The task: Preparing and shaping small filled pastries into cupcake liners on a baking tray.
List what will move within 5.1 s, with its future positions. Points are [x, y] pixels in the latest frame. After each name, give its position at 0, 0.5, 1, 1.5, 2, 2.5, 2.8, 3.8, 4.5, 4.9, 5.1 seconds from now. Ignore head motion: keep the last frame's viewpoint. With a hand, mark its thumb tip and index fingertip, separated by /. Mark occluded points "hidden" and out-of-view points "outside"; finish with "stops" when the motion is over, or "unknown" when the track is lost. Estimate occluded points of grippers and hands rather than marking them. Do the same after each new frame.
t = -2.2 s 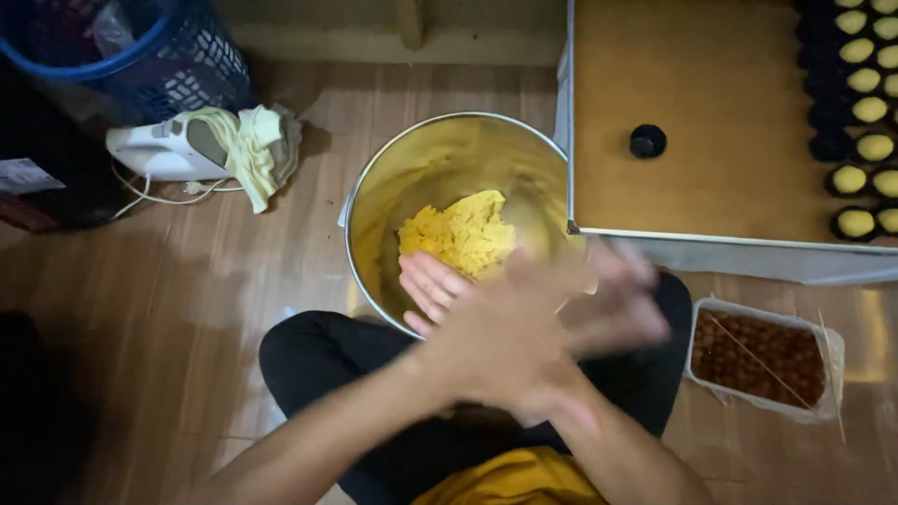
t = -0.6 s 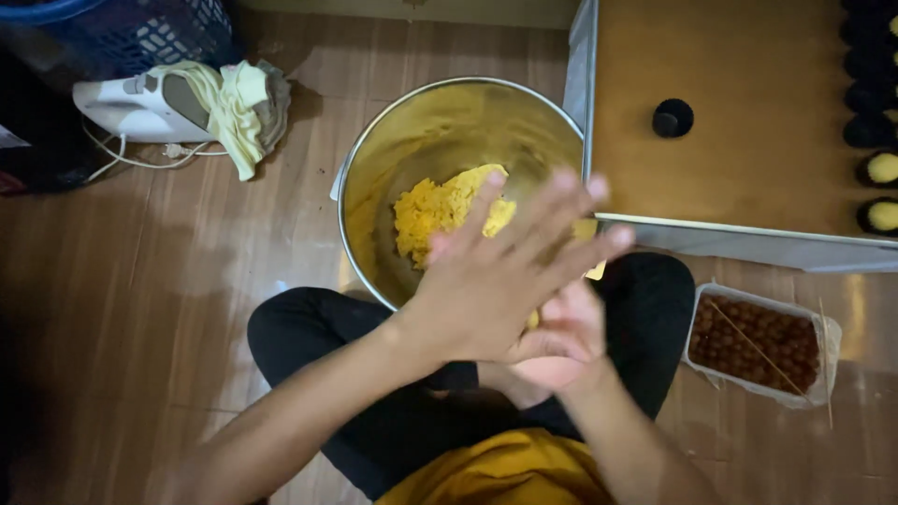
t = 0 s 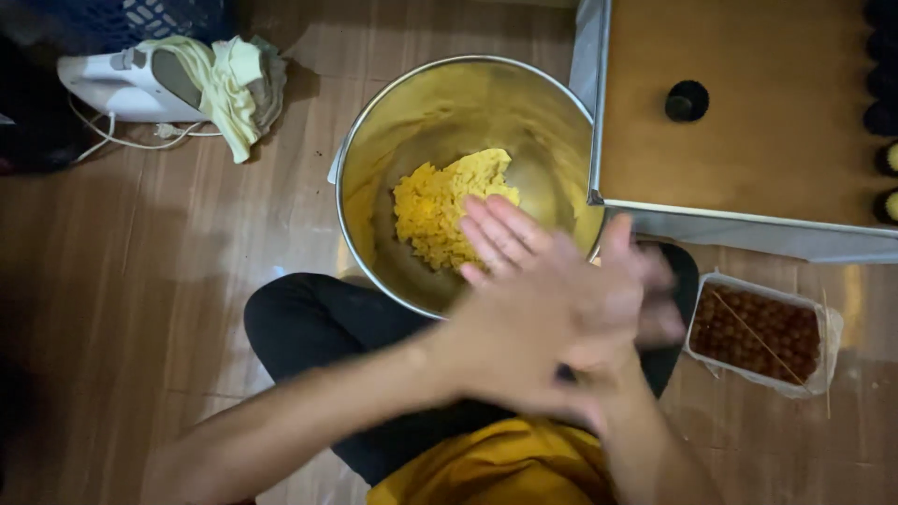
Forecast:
left hand: [603, 458]/[668, 352] [605, 425]/[666, 316] [610, 491]/[688, 434] [612, 486]/[704, 430] [607, 502]/[676, 425] [595, 446]/[643, 331] [578, 472]/[643, 389] [606, 487]/[678, 398] [474, 312]/[444, 218] [449, 308]/[414, 230] [447, 309]/[414, 230]
right hand: [587, 223]/[447, 224] [566, 245]/[446, 241] [584, 233]/[450, 240] [576, 235]/[447, 239] [563, 251]/[436, 265] [647, 349]/[533, 226] [577, 284]/[481, 259] [552, 249]/[430, 260] outside/[892, 182] outside outside

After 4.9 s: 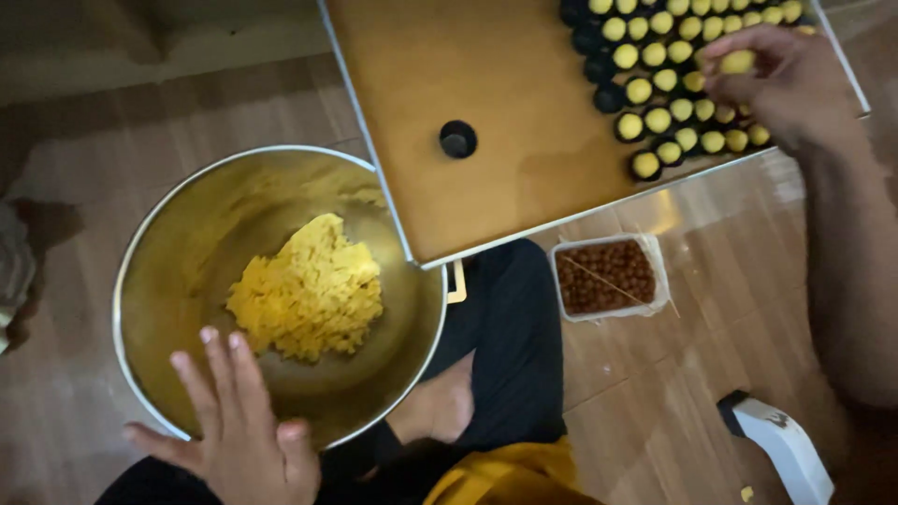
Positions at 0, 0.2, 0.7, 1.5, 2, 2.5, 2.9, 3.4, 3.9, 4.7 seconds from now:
small yellow dough ball: [737, 63] [699, 79] [652, 80] [615, 89] [615, 89] [615, 89] hidden hidden hidden hidden
left hand: [287, 414]/[226, 340] [288, 413]/[229, 338] [285, 405]/[234, 338] [285, 408]/[235, 339] [251, 409]/[210, 326] [201, 355]/[196, 315] [242, 359]/[218, 331] [246, 362]/[222, 337] stops
right hand: [714, 79]/[714, 56] [683, 99]/[679, 62] [646, 99]/[636, 65] [654, 74]/[632, 57] [568, 174]/[553, 153] [338, 324]/[276, 308] [321, 351]/[279, 325] [318, 358]/[285, 323] [318, 355]/[288, 320] [318, 361]/[285, 326]

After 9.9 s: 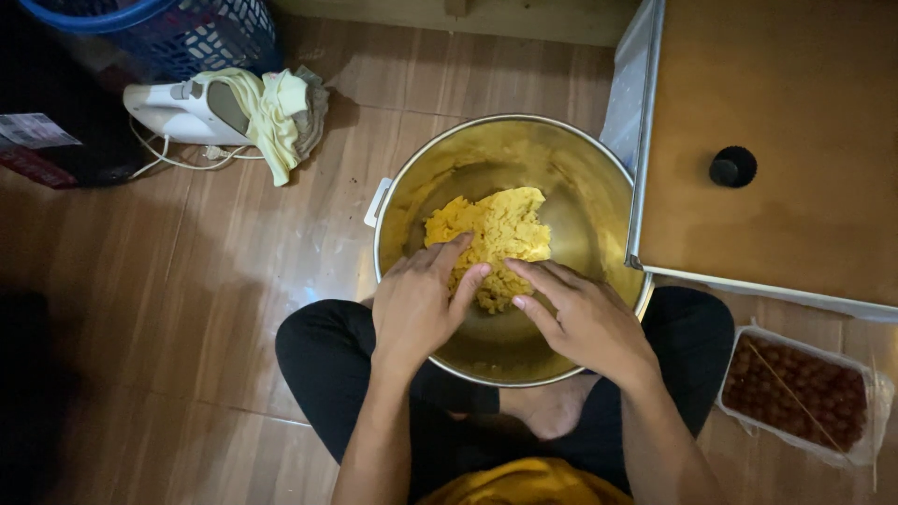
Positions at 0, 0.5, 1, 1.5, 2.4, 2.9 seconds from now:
left hand: [484, 268]/[465, 236] [483, 267]/[464, 235] [485, 267]/[466, 236] [484, 268]/[467, 237] [484, 268]/[469, 252] [452, 245]/[434, 190]
right hand: [516, 302]/[507, 260] [515, 305]/[506, 263] [518, 300]/[507, 256] [520, 299]/[509, 256] [531, 291]/[510, 253] [553, 282]/[516, 245]

